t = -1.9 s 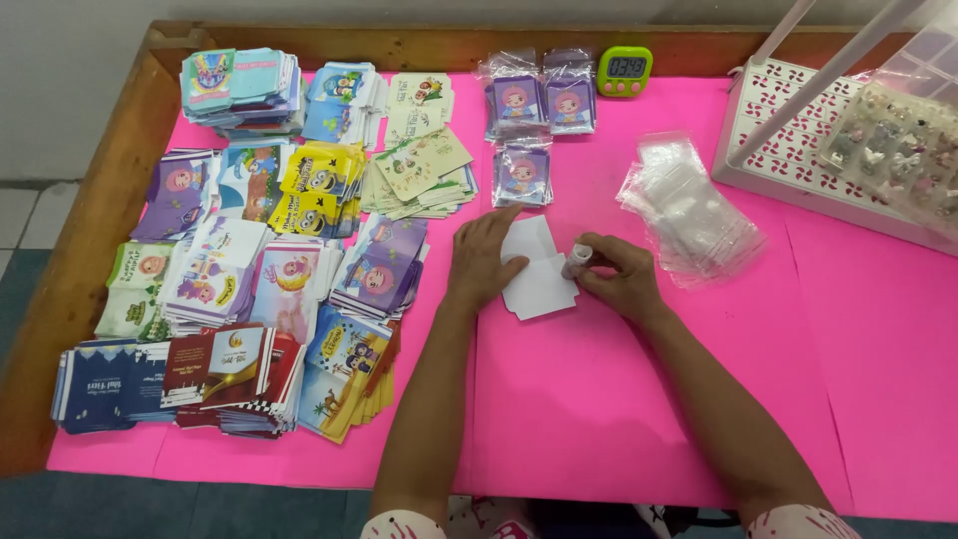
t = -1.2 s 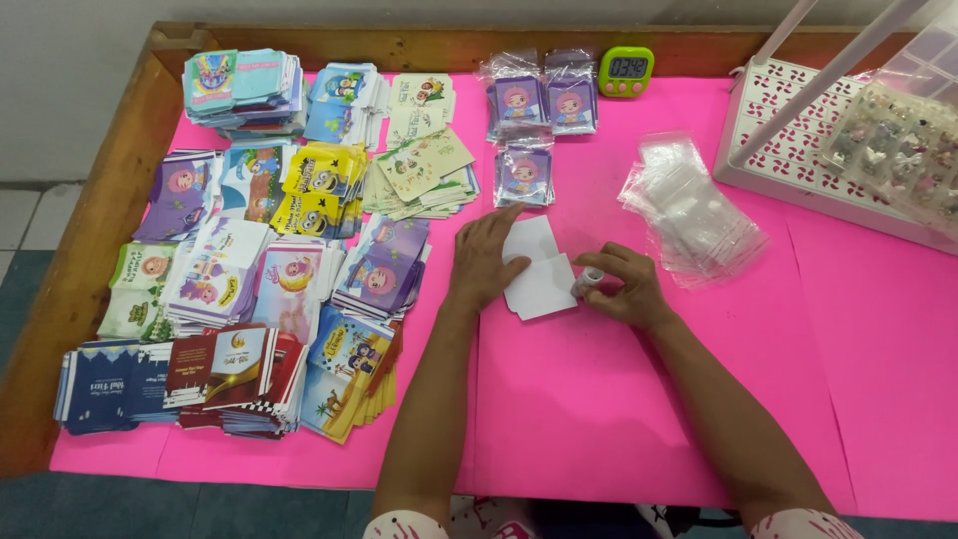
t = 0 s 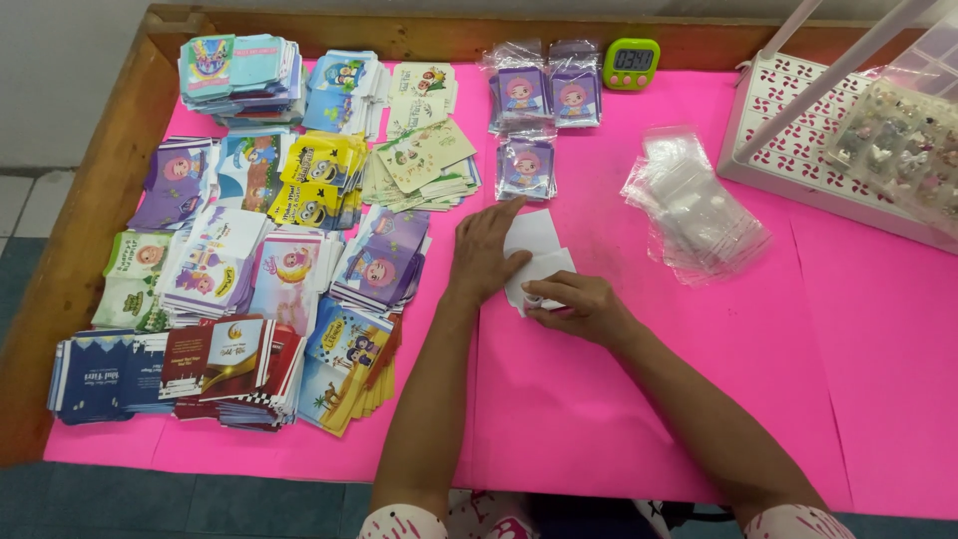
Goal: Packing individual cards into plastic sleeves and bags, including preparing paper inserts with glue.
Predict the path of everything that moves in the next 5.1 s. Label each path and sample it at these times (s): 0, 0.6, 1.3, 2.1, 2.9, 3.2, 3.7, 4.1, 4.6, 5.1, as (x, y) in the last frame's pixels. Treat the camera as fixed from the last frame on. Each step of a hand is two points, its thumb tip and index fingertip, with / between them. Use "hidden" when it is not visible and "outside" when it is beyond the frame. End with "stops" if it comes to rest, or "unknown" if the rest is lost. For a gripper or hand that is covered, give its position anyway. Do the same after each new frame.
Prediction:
glue stick: (542, 299) (567, 285) (597, 276) (642, 213) (612, 224) stops
left hand: (528, 253)/(525, 199) (527, 254)/(525, 198) (527, 252)/(525, 198) (532, 243)/(533, 210) (538, 247)/(525, 207) (536, 248)/(531, 204) (531, 243)/(528, 201) (551, 251)/(567, 249) (550, 253)/(554, 261) (564, 264)/(556, 248)
right hand: (530, 309)/(526, 288) (559, 299)/(560, 276) (587, 285)/(605, 257) (644, 226)/(676, 191) (597, 239)/(611, 223) (616, 253)/(629, 238) (568, 287)/(579, 273) (569, 287)/(574, 272) (564, 289)/(568, 280) (555, 304)/(566, 303)

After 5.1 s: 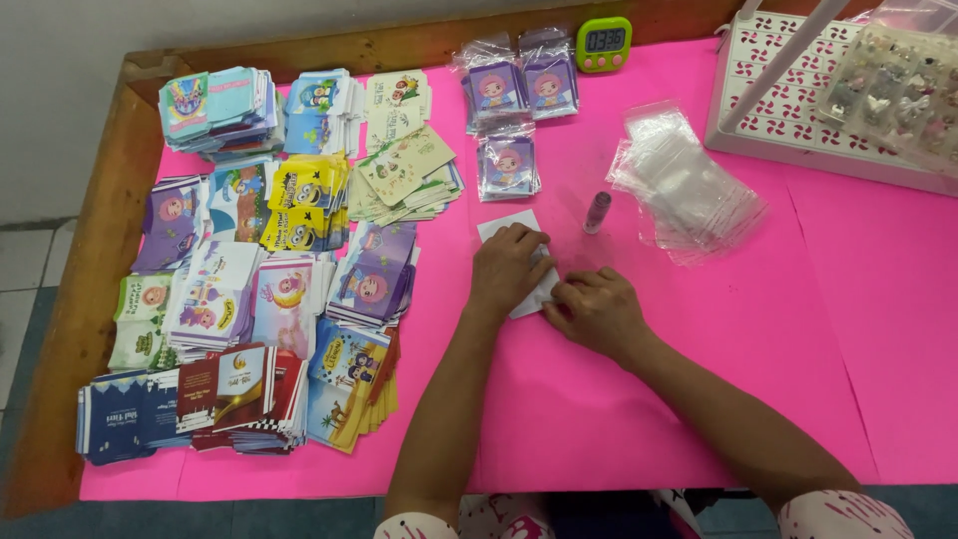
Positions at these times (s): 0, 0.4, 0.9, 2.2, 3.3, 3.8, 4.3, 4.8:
left hand: (554, 258)/(545, 243) (543, 244)/(540, 233) (559, 276)/(553, 230) (544, 296)/(553, 226) (523, 311)/(519, 232) (516, 315)/(508, 231) (519, 317)/(507, 230) (523, 305)/(508, 226)
right hand: (550, 300)/(561, 297) (551, 301)/(564, 302) (556, 303)/(564, 296) (558, 288)/(561, 283) (558, 287)/(555, 279) (554, 284)/(559, 278) (559, 285)/(559, 273) (560, 287)/(558, 270)

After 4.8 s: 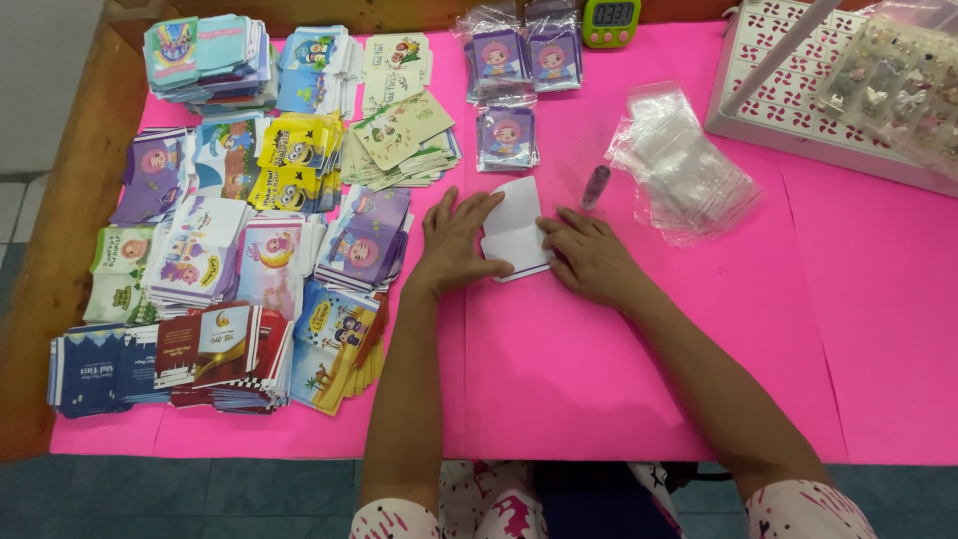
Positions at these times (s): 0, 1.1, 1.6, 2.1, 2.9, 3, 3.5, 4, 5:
purple cartoon paper envelope with white inside: (513, 231) (519, 253) (518, 254) (522, 254) (521, 252) (519, 252) (516, 252) (520, 251) (538, 250)
left hand: (513, 277)/(503, 197) (489, 250)/(514, 227) (501, 252)/(512, 229) (509, 237)/(530, 224) (497, 233)/(530, 213) (498, 234)/(524, 222) (483, 233)/(490, 225) (511, 243)/(503, 229) (528, 241)/(519, 212)
right hand: (551, 262)/(550, 245) (548, 259)/(543, 258) (546, 271)/(545, 268) (543, 273)/(548, 268) (546, 269)/(551, 266) (546, 269)/(551, 266) (546, 270)/(551, 267) (546, 271)/(552, 268) (558, 252)/(565, 245)

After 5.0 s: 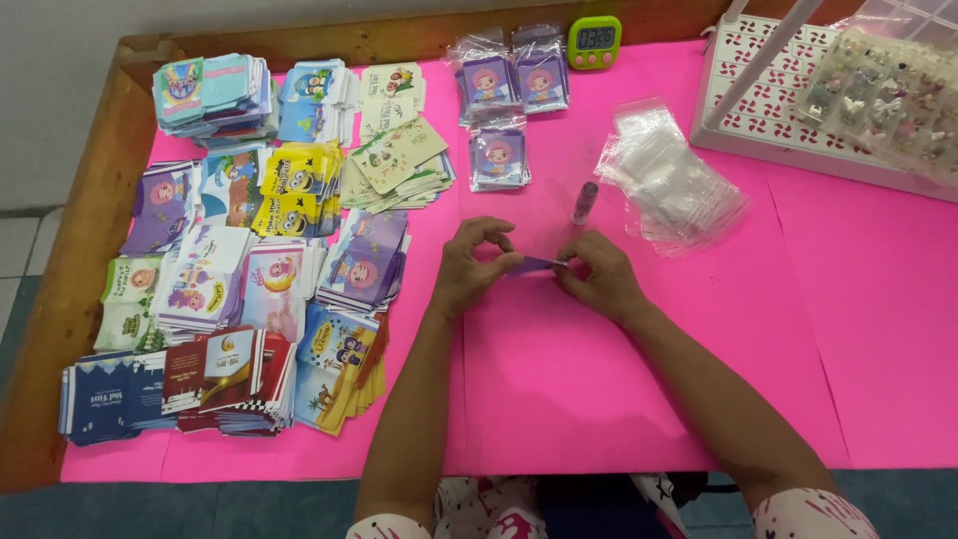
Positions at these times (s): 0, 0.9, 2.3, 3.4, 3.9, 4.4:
purple cartoon paper envelope with white inside: (533, 265) (514, 243) (515, 245) (516, 254) (517, 256) (519, 262)
clear plastic sleeve: hidden (655, 195) (597, 234) (541, 283) (541, 289) (541, 297)
left hand: (523, 257)/(513, 229) (504, 248)/(500, 205) (508, 247)/(514, 241) (514, 247)/(510, 246) (517, 257)/(512, 255) (521, 262)/(516, 260)
right hand: (553, 267)/(560, 259) (635, 209)/(632, 207) (609, 219)/(609, 230) (572, 255)/(558, 241) (547, 270)/(546, 238) (548, 266)/(544, 256)

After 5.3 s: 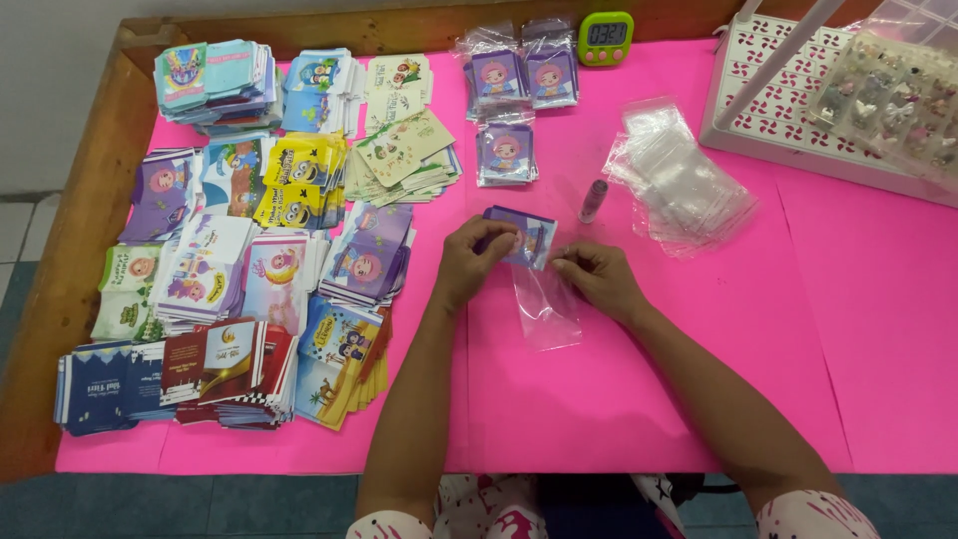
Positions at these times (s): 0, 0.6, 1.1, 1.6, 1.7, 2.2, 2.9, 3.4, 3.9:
purple cartoon paper envelope with white inside: (521, 237) (520, 248) (518, 253) (520, 259) (519, 261) (523, 267) (536, 229) (530, 233) (532, 239)
clear plastic sleeve: (545, 296) (554, 302) (560, 304) (567, 310) (566, 312) (569, 312) (555, 298) stops
left hand: (515, 235)/(519, 229) (514, 242)/(515, 240) (510, 244)/(510, 249) (513, 251)/(514, 254) (515, 253)/(517, 255) (519, 262)/(520, 262) (528, 265)/(505, 191) (515, 252)/(507, 199) (511, 243)/(508, 207)
right hand: (555, 263)/(551, 260) (553, 269)/(551, 264) (552, 271)/(552, 261) (553, 271)/(552, 266) (553, 271)/(554, 267) (547, 272)/(546, 264) (557, 258)/(564, 251) (556, 258)/(561, 244) (555, 259)/(562, 240)

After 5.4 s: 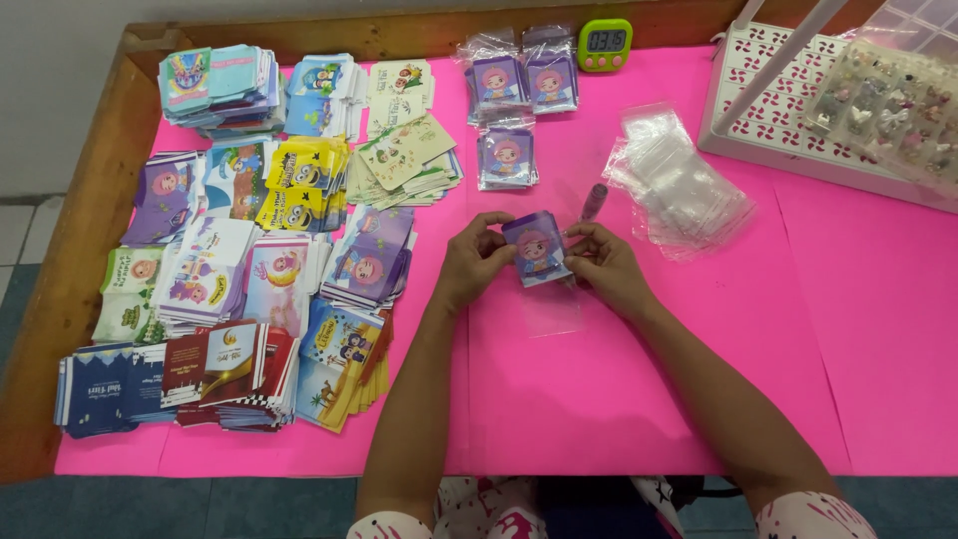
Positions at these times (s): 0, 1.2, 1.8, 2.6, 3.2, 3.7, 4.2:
purple cartoon paper envelope with white inside: (536, 249) (529, 251) (530, 252) (525, 258) (531, 260) (533, 273) (533, 280)
left hand: (513, 250)/(513, 221) (508, 246)/(506, 219) (508, 245)/(508, 219) (505, 248)/(510, 224) (512, 257)/(514, 221) (513, 256)/(521, 236) (515, 253)/(520, 242)
right hand: (567, 263)/(566, 233) outside outside (561, 269)/(570, 234) (564, 281)/(568, 237) (563, 283)/(566, 234) (554, 295)/(560, 238)

